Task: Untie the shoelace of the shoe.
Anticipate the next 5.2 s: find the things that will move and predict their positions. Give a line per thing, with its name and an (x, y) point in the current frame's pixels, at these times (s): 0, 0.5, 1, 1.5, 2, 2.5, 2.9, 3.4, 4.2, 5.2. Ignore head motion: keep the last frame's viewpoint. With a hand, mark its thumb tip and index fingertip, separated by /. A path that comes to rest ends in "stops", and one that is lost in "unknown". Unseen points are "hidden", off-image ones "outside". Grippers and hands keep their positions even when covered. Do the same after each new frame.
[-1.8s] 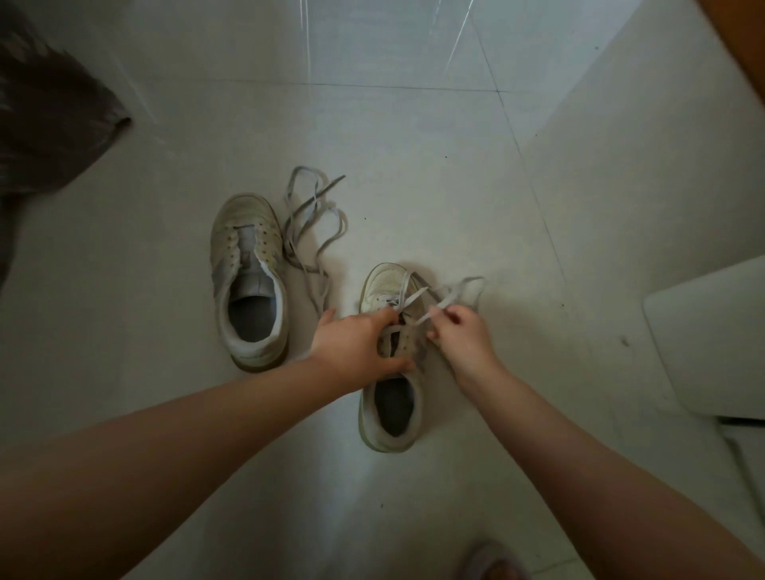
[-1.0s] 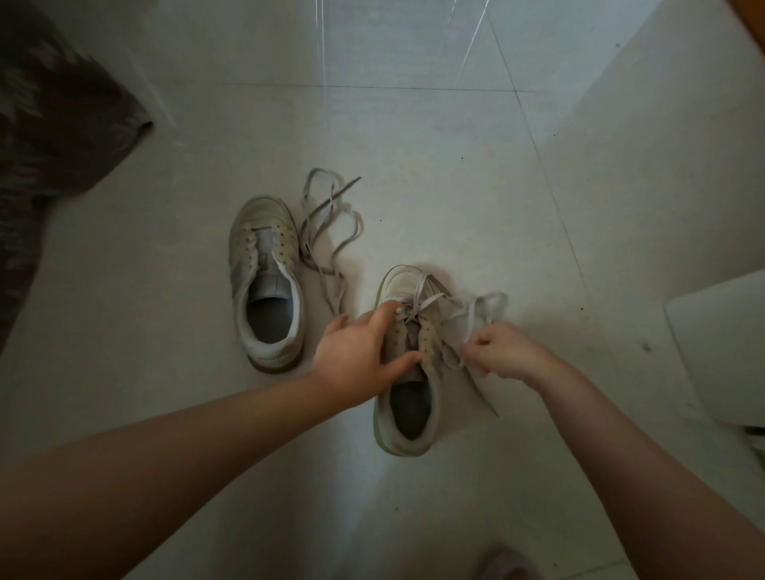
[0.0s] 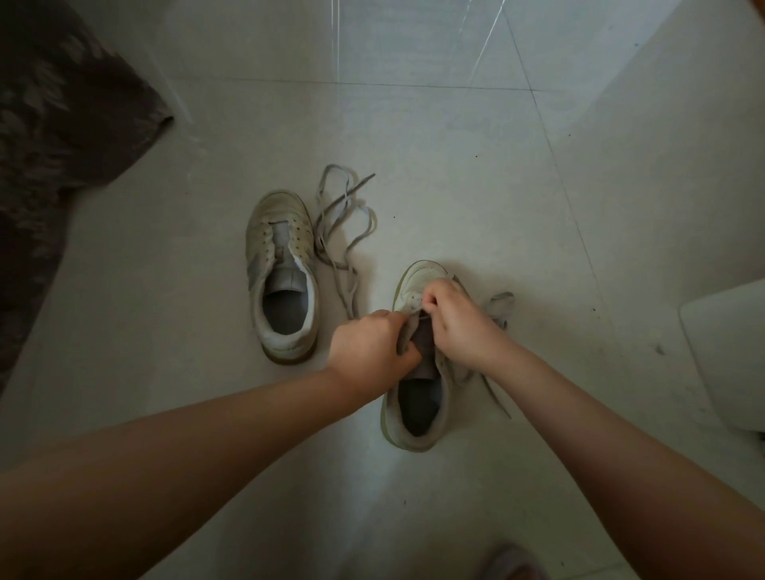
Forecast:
gray flat shoelace: (469, 335) (474, 342) (454, 333) (456, 330) (437, 317) (453, 349) (440, 324) (437, 317) (443, 316) (448, 314)
left hand: (417, 333)/(403, 328) (423, 336)/(404, 321) (399, 333)/(388, 323) (410, 335)/(391, 321) (420, 333)/(395, 322) (421, 332)/(395, 323) (421, 340)/(392, 334) stops
right hand: (433, 306)/(427, 309) (419, 319)/(415, 310) (433, 300)/(430, 310) (457, 276)/(447, 295) (408, 308)/(403, 311) (412, 318)/(408, 319) (419, 252)/(416, 248) (409, 317)/(388, 310) (440, 263)/(423, 242) (418, 312)/(410, 309)

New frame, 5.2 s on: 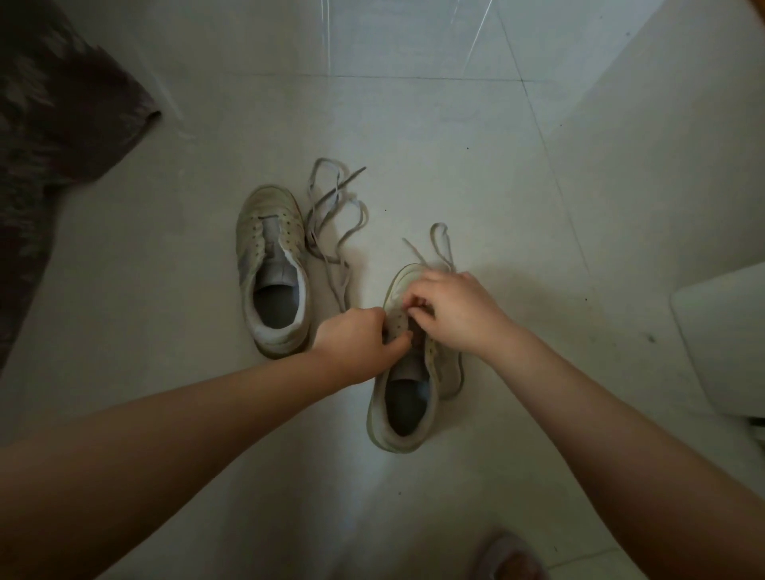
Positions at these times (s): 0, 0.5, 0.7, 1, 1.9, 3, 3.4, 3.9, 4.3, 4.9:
gray flat shoelace: (440, 305) (440, 303) (440, 302) (438, 309) (434, 308) (437, 305) (426, 299) (436, 300) (424, 302) (439, 277)
left hand: (414, 326)/(383, 329) (421, 319)/(390, 312) (417, 316)/(393, 310) (415, 326)/(391, 315) (416, 329)/(385, 322) stops
right hand: (409, 304)/(401, 302) (419, 306)/(414, 300) (409, 306)/(414, 302) (411, 293)/(417, 305) (404, 309)/(412, 316) (419, 255)/(433, 289) (401, 310)/(399, 311) (442, 279)/(453, 244) (408, 267)/(401, 270) (401, 300)/(390, 303)

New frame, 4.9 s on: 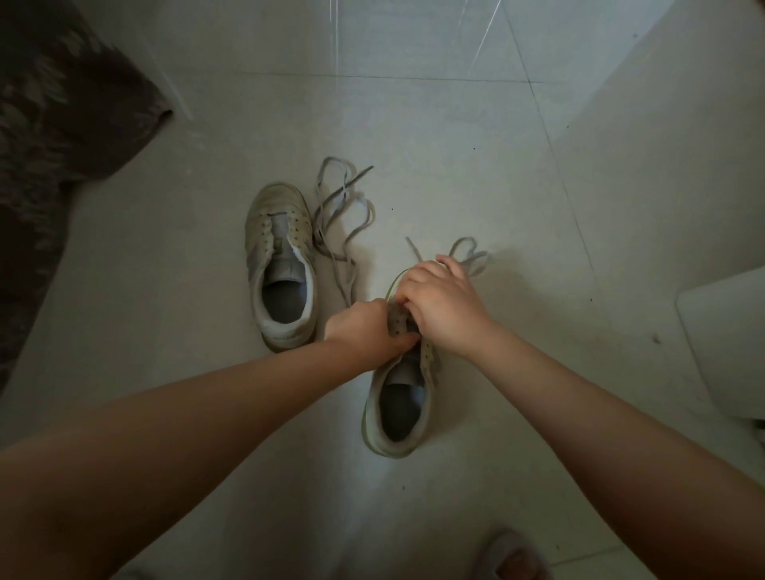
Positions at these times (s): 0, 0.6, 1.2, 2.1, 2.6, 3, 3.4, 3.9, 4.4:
gray flat shoelace: (445, 275) (454, 272) (445, 282) (445, 278) (440, 281) (447, 288) (446, 287) (452, 295) (447, 297)
left hand: (421, 328)/(388, 322) (420, 326)/(390, 323) (421, 323)/(394, 315) (426, 340)/(408, 349) (430, 341)/(409, 348) (432, 343)/(419, 326) (427, 342)/(412, 327) stops
right hand: (407, 297)/(396, 300) (413, 310)/(396, 305) (444, 290)/(440, 287) (425, 309)/(427, 310) (444, 296)/(441, 296) (435, 326)/(440, 333) (438, 309)/(444, 314) (500, 285)/(492, 291) (438, 315)/(440, 327)

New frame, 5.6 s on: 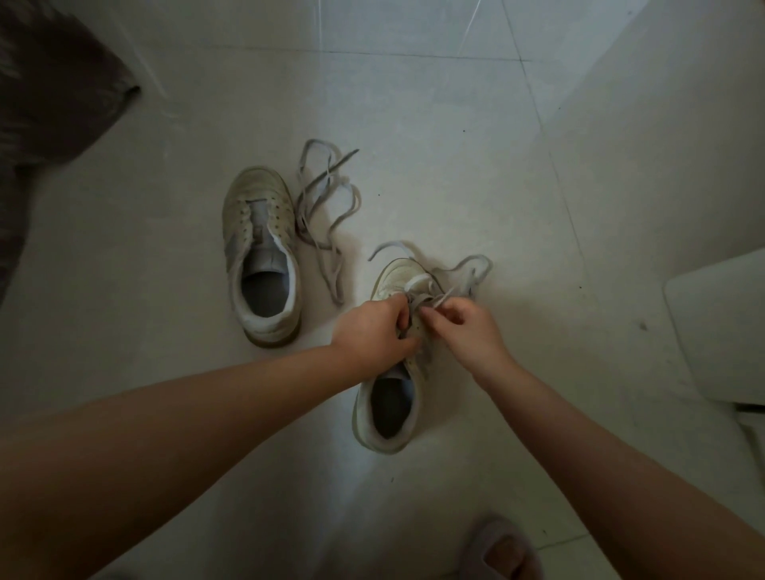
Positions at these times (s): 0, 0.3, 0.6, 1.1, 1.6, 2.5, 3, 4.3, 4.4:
gray flat shoelace: (442, 285) (446, 285) (448, 282) (445, 265) (442, 269) (431, 290) (425, 288) (425, 268) (426, 267)
left hand: (417, 331)/(402, 322) (417, 332)/(400, 321) (419, 332)/(401, 317) (403, 306)/(381, 300) (399, 314)/(378, 302) (402, 325)/(381, 314) (404, 325)/(379, 313) (404, 323)/(389, 309) (401, 322)/(383, 314)
right hand: (421, 308)/(427, 317) (484, 266)/(481, 280) (442, 309)/(449, 315) (395, 282)/(391, 277) (388, 296)/(397, 301) (402, 278)/(425, 311) (421, 233)/(422, 244) (403, 325)/(365, 275) (401, 310)/(383, 285)

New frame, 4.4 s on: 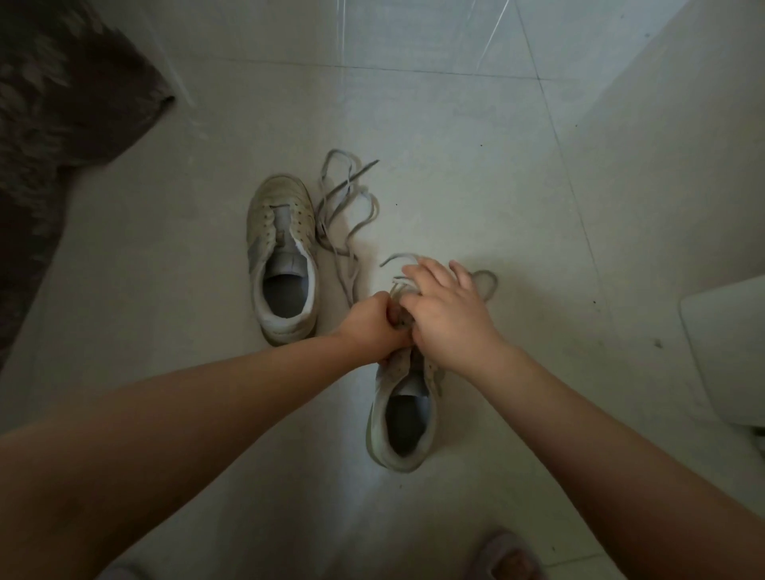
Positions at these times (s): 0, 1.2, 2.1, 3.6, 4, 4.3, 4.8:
gray flat shoelace: (442, 275) (429, 305) (440, 256) (452, 272) (454, 273) (456, 278) (445, 271)
left hand: (416, 329)/(397, 320) (423, 335)/(393, 320) (425, 333)/(397, 318) (434, 336)/(422, 344) (436, 336)/(422, 345) (431, 336)/(417, 343) (430, 335)/(415, 343)
right hand: (416, 317)/(398, 291) (432, 276)/(427, 279) (428, 312)/(402, 289) (459, 300)/(456, 310) (449, 311)/(447, 309) (495, 279)/(492, 281) (441, 317)/(445, 318)

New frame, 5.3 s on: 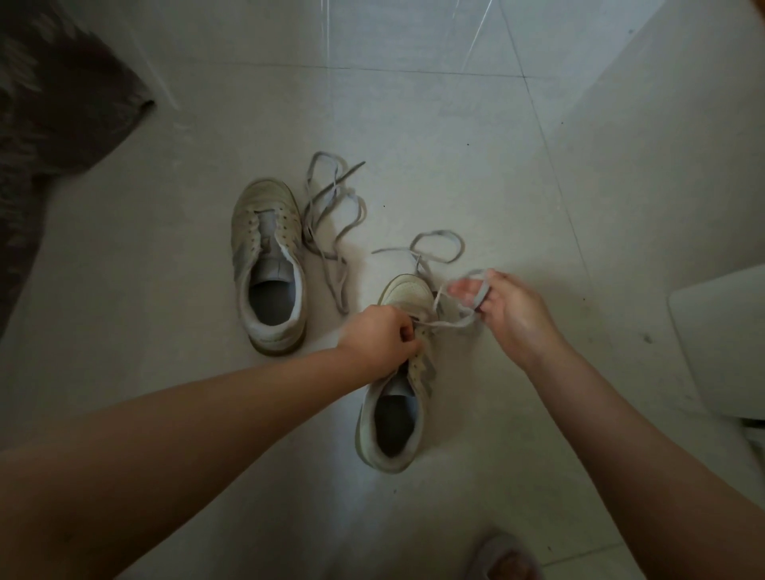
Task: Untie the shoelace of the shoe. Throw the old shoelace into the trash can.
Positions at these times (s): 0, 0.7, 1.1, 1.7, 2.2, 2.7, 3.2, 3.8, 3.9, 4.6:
gray flat shoelace: (447, 287) (437, 285) (450, 288) (443, 289) (449, 297) (458, 302) (467, 306) (446, 277) (444, 273) (447, 226)
gray flat shoelace: (332, 220) (332, 220) (332, 220) (332, 220) (332, 220) (332, 220) (332, 220) (335, 209) (339, 205) (432, 196)
left hand: (420, 339)/(407, 346) (421, 340)/(408, 346) (429, 322)/(419, 296) (418, 311)/(422, 298) (433, 326)/(403, 293) (400, 312)/(395, 287) (401, 310)/(393, 288) (360, 240)/(327, 201) (352, 237)/(330, 196) (426, 205)/(444, 226)
right hand: (486, 272)/(471, 279) (437, 317)/(436, 322) (471, 267)/(465, 280) (437, 298)/(435, 290) (436, 326)/(445, 323) (482, 282)/(482, 293) (515, 257)/(525, 275) (439, 325)/(461, 277) (442, 322)/(446, 276) (430, 221)/(431, 213)

